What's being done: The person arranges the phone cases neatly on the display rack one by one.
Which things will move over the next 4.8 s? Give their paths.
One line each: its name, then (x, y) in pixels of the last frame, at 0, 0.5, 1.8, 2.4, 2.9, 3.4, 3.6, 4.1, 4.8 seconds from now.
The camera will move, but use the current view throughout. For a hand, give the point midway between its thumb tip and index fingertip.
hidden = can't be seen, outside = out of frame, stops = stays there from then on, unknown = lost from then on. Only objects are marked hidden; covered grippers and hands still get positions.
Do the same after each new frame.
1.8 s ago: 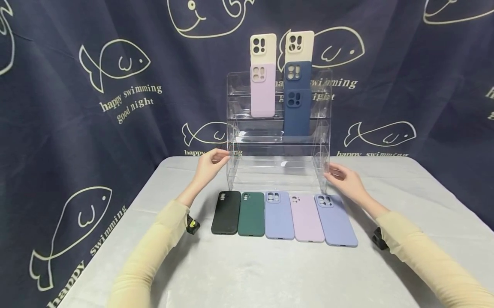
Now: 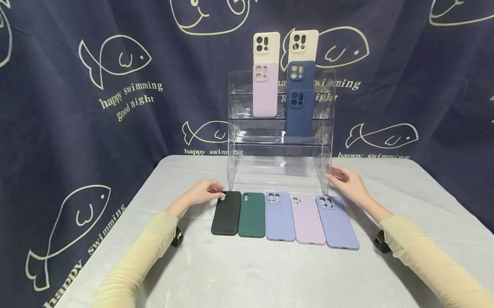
black phone case: (226, 213) (226, 214) (227, 207) (230, 192) (237, 167) (243, 138) (247, 128) (254, 113) (263, 109)
left hand: (227, 192) (227, 197) (228, 185) (230, 168) (234, 144) (236, 115) (238, 106) (247, 92) (257, 90)

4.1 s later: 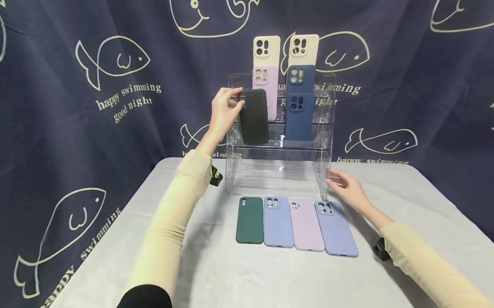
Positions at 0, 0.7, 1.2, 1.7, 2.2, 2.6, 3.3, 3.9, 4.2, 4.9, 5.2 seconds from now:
black phone case: (254, 116) (265, 111) (269, 117) (264, 117) stops
left hand: (247, 95) (257, 93) (261, 100) (253, 110) (249, 130) (247, 145) (244, 172) (244, 188) (248, 198) (248, 206) (248, 207)

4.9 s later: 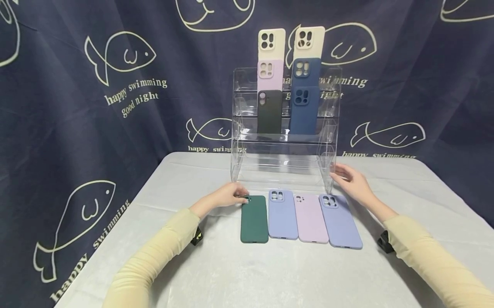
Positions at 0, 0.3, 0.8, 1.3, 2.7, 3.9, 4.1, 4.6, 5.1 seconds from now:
dark green phone case: (255, 219) (255, 219) (254, 216) (255, 211) (257, 188) (290, 133) (294, 133) (300, 138) (303, 141)
left hand: (253, 200) (252, 200) (250, 198) (256, 188) (254, 165) (286, 113) (291, 113) (300, 118) (301, 122)

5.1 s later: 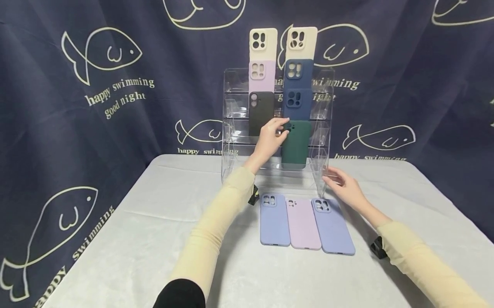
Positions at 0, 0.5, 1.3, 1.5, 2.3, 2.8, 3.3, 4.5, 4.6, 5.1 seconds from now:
periwinkle blue phone case: (275, 219) (275, 219) (275, 219) (275, 219) (275, 219) (275, 219) (272, 224) (272, 230) stops
left hand: (294, 124) (289, 132) (277, 154) (276, 161) (271, 187) (271, 198) (270, 204) (269, 209) stops

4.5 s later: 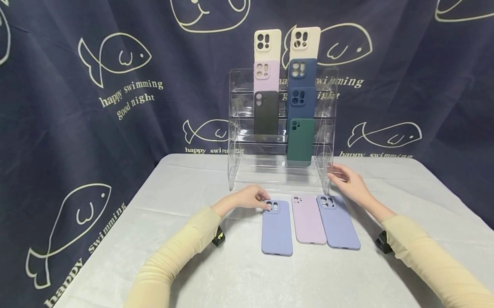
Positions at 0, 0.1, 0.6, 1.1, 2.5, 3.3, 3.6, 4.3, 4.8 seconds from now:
periwinkle blue phone case: (277, 227) (276, 228) (274, 227) (272, 213) (263, 164) (263, 137) (264, 134) (266, 141) (266, 141)
left hand: (274, 206) (273, 206) (273, 204) (271, 189) (257, 141) (258, 115) (259, 115) (261, 120) (255, 125)

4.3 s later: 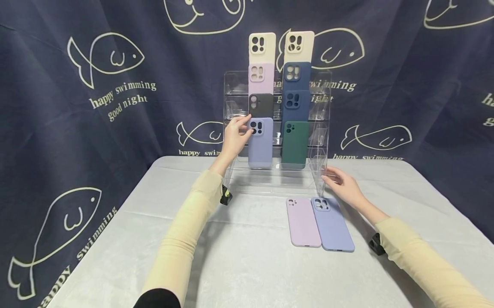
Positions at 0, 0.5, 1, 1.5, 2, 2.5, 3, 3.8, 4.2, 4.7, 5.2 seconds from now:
periwinkle blue phone case: (333, 224) (333, 224) (333, 224) (333, 224) (333, 224) (333, 224) (336, 223) (332, 188) (311, 178) (284, 166) (270, 163)
left hand: (256, 122) (250, 127) (236, 136) (226, 156) (223, 168) (228, 172) stops
right hand: (329, 172) (328, 172) (330, 173) (332, 187) (336, 200) (338, 207) (347, 201) (351, 164) (331, 153) (303, 142) (286, 142)

